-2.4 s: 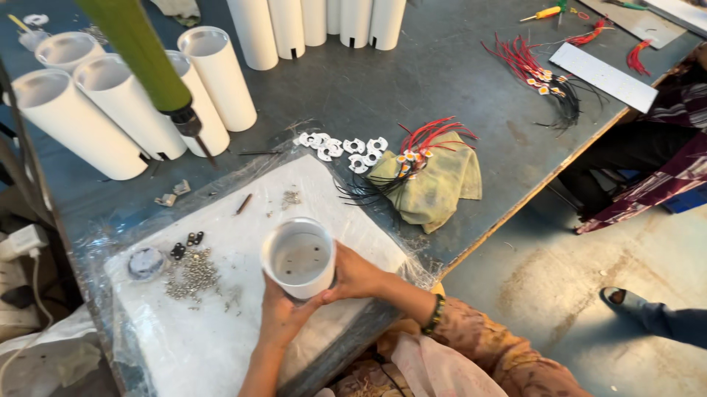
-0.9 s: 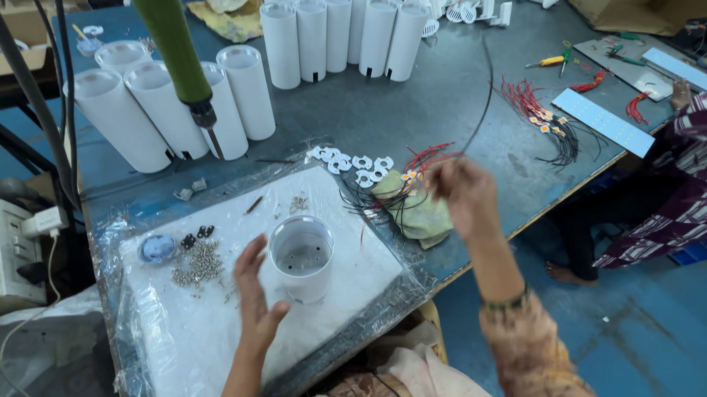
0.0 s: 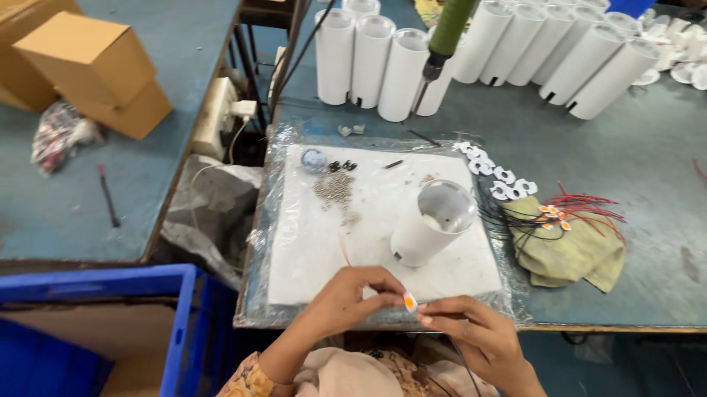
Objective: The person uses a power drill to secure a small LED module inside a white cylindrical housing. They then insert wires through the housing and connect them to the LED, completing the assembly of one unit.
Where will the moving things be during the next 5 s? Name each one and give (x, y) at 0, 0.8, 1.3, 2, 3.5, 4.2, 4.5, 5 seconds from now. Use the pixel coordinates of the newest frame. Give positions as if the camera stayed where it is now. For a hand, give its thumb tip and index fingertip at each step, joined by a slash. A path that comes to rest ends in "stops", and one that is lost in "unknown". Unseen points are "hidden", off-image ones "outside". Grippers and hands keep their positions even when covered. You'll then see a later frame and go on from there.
LED module with red and black wires: (410, 302) (305, 223) (316, 236) (317, 236) (316, 234) (317, 231) (328, 243) (334, 252)
thin metal paste applicator: hidden hidden hidden (334, 171) (337, 174) (341, 176) (361, 235) (353, 258)
left hand: (395, 303)/(399, 296) (295, 225)/(294, 221) (305, 236)/(307, 231) (308, 238)/(309, 232) (307, 236)/(306, 228) (310, 232)/(309, 226) (318, 246)/(313, 238) (326, 252)/(321, 243)
right hand: (445, 328)/(431, 319) (340, 244)/(337, 238) (329, 182)/(331, 171) (325, 168)/(327, 162) (340, 167)/(342, 164) (353, 178)/(353, 178) (373, 240)/(375, 233) (364, 264)/(363, 255)

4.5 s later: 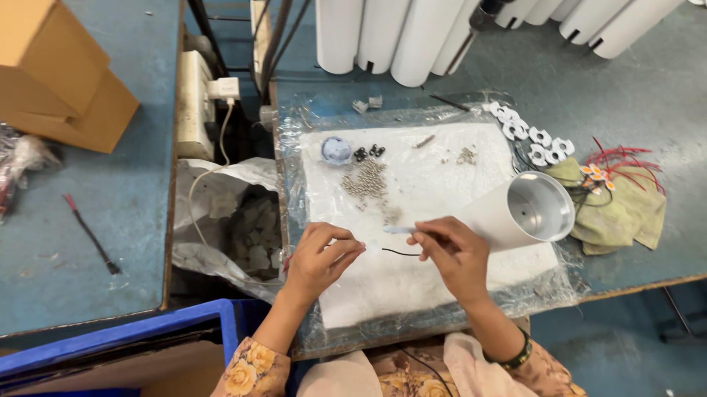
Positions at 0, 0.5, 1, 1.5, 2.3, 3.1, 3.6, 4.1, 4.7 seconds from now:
LED module with red and black wires: (372, 247) (381, 256) (378, 256) (379, 255) (377, 255) (374, 252) (404, 290) (485, 288) (540, 339)
thin metal paste applicator: (403, 230) (399, 257) (397, 261) (396, 262) hidden hidden hidden hidden hidden
left hand: (360, 251)/(356, 245) (370, 256)/(365, 250) (369, 255)/(363, 250) (368, 260)/(362, 255) (366, 258)/(359, 257) (363, 254)/(357, 250) (393, 293)/(387, 284) (480, 286)/(483, 286) (460, 375)/(464, 364)
right hand: (419, 235)/(418, 226) (413, 262)/(411, 253) (410, 270)/(405, 261) (411, 269)/(403, 265) (408, 231)/(407, 225) (351, 183)/(350, 152) (447, 307)/(443, 298) (492, 313)/(484, 314) (608, 316)/(595, 318)

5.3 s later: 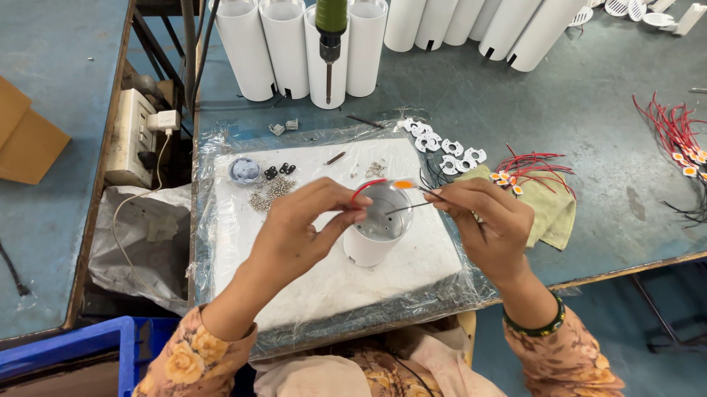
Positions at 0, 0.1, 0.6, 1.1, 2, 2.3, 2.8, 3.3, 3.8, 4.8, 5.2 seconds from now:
LED module with red and black wires: (404, 184) (385, 189) (347, 216) (345, 225) (354, 223) (370, 208) (375, 193) (382, 194) (383, 191) (349, 185) (336, 200)
left hand: (361, 216)/(364, 202) (362, 219)/(362, 204) (352, 223)/(358, 211) (340, 230)/(353, 214) (346, 234)/(356, 218) (366, 238)/(363, 222) (364, 240)/(349, 236) (366, 207)/(355, 197) (365, 200)/(364, 196) (332, 195)/(327, 183) (309, 201)/(317, 189)
right hand: (448, 195)/(443, 190) (442, 197)/(436, 191) (410, 206)/(392, 197) (407, 209)/(387, 197) (399, 210)/(396, 195) (410, 215)/(406, 199) (404, 200)/(409, 178) (404, 206)/(406, 199) (399, 194)/(400, 183) (374, 190)/(367, 183) (368, 203)/(365, 199)

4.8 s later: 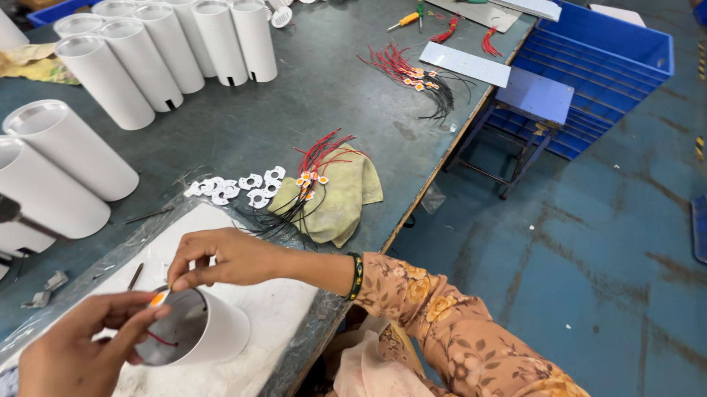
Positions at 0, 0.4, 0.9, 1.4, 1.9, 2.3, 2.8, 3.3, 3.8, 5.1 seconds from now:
white cylindrical housing: (192, 330) (192, 330) (192, 330) (203, 320) (252, 324) (268, 323) (267, 331) (274, 322) (274, 318) (230, 307)
LED module with red and black wires: (159, 298) (160, 320) (162, 313) (193, 300) hidden hidden hidden hidden hidden (220, 317)
left hand: (155, 318)/(143, 309) (140, 339)/(142, 319) (173, 328)/(162, 309) (198, 308)/(187, 288) (208, 382)/(219, 338) (256, 362)/(262, 328) (236, 366)/(238, 329) (267, 340)/(262, 320) (270, 347)/(268, 328) (261, 379)/(215, 348)
right hand: (177, 290)/(170, 287) (179, 308)/(173, 306) (186, 302)/(181, 292) (247, 339)/(194, 251) (272, 366)/(240, 279) (286, 364)/(258, 276) (282, 372)/(255, 283) (290, 358)/(263, 276) (290, 354)/(261, 273) (257, 346)/(223, 267)

